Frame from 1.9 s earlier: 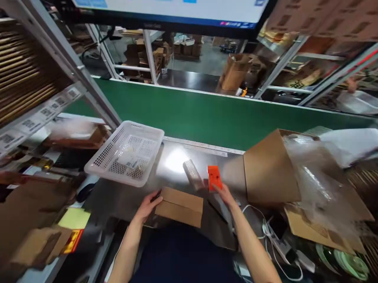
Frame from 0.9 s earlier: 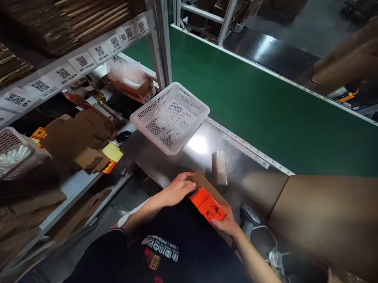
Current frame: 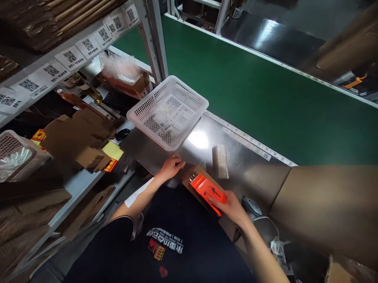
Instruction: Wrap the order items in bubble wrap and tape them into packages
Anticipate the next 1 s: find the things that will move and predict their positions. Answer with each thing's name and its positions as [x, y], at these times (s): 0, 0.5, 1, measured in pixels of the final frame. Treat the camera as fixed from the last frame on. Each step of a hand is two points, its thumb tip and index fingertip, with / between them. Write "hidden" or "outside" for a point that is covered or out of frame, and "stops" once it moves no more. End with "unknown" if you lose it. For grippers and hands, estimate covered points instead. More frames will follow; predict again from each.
small brown cardboard box: [200, 182] [200, 180] [208, 185]
left hand: [184, 163]/[182, 169] [188, 168]/[186, 171] [190, 186]/[196, 169]
right hand: [207, 198]/[210, 203] [203, 194]/[209, 200] [204, 199]/[204, 196]

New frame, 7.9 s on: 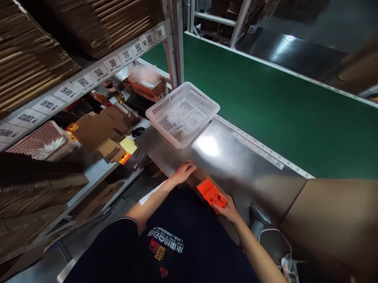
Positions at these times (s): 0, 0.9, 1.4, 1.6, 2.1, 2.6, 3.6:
small brown cardboard box: [203, 182] [207, 182] [202, 182] [200, 181] [206, 186] [213, 190] [205, 179]
orange tape dispenser: [211, 194] [211, 193] [209, 190] [208, 188] [207, 188] [209, 188] [225, 207]
left hand: [197, 167]/[199, 171] [200, 176]/[199, 181] [188, 164]/[187, 167] [186, 161]/[183, 165] [191, 171]/[189, 168] [193, 177]/[197, 169] [191, 188]/[201, 183]

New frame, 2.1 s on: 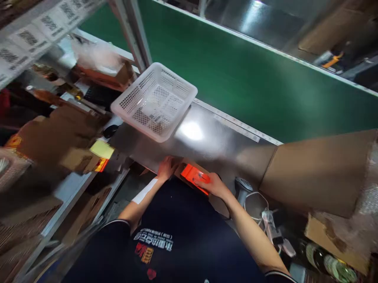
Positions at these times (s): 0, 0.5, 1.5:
small brown cardboard box: [195, 175] [202, 178] [193, 170]
orange tape dispenser: [196, 178] [198, 177] [215, 189]
left hand: [179, 162]/[177, 160] [181, 170]/[184, 159] [181, 180]/[190, 172]
right hand: [194, 182]/[202, 186] [196, 181]/[203, 185] [214, 196]/[219, 198]

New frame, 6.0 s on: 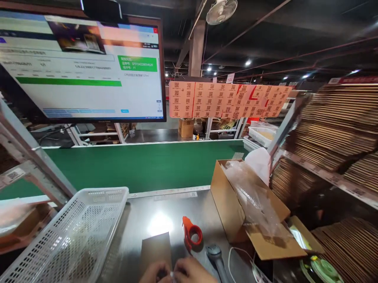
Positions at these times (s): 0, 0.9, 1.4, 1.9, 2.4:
small brown cardboard box: [156, 253] [156, 253] [156, 253] [156, 253] [156, 261]
white shipping label: [173, 278] outside outside [152, 274] [154, 255]
right hand: [177, 277]/[173, 276] outside outside [157, 246]/[158, 248] [139, 268]/[146, 244]

